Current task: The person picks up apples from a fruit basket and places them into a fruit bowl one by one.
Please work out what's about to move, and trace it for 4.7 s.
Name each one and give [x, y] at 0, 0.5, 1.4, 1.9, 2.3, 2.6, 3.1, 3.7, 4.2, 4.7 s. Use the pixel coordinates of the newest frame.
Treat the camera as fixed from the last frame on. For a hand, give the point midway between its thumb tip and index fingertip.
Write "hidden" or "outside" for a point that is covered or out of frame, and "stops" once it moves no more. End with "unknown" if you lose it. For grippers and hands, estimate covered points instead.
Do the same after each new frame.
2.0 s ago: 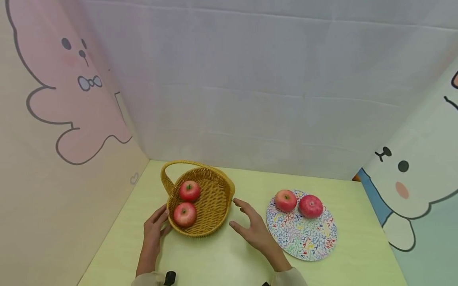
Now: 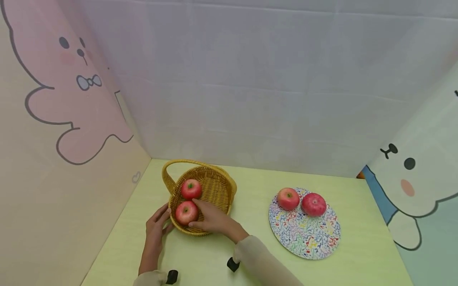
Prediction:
red apple: [187, 212] [187, 212] [185, 213] [185, 213] [186, 213] [187, 212] [191, 207] [202, 199] [216, 203] [232, 206]
right hand: [188, 212] [185, 212] [184, 213] [183, 212] [184, 212] [184, 210] [190, 205] [202, 199] [215, 202] [232, 206]

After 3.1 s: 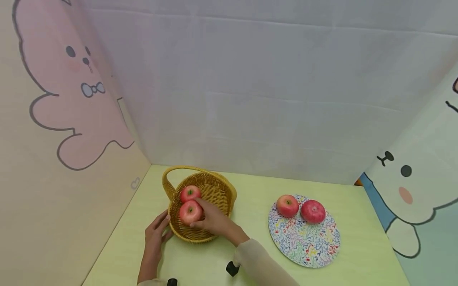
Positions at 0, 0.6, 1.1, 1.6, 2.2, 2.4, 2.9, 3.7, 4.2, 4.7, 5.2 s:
red apple: [191, 213] [202, 205] [216, 208] [232, 212] [253, 215] [261, 216] [278, 220] [300, 229] [306, 233] [308, 235] [309, 237]
right hand: [190, 211] [202, 204] [215, 208] [232, 212] [253, 215] [261, 216] [278, 219] [300, 226] [308, 232] [310, 234] [310, 237]

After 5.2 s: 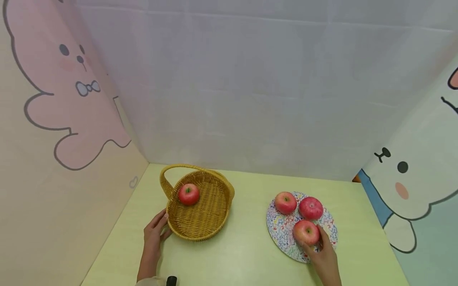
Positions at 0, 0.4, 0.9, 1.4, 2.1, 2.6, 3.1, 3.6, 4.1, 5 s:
right hand: [308, 233] [309, 234] [309, 232] [310, 225] [293, 220] [272, 222] [253, 223] [237, 222] [217, 213] [199, 194]

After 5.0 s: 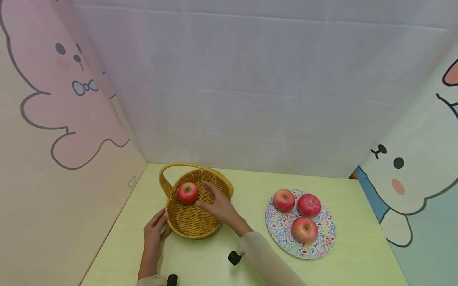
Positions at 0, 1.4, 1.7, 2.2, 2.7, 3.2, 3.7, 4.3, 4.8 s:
right hand: [198, 192] [190, 191] stops

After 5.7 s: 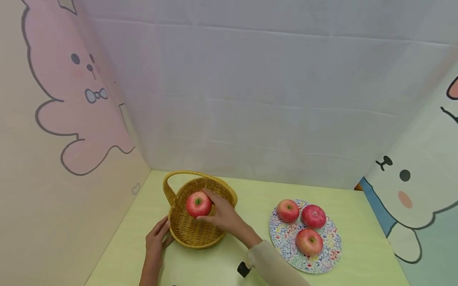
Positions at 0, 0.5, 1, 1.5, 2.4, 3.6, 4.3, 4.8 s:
red apple: [198, 204] [205, 208] [216, 216] [236, 219] [271, 223] [282, 231] stops
right hand: [198, 204] [203, 208] [216, 217] [235, 219] [271, 222] [283, 231] stops

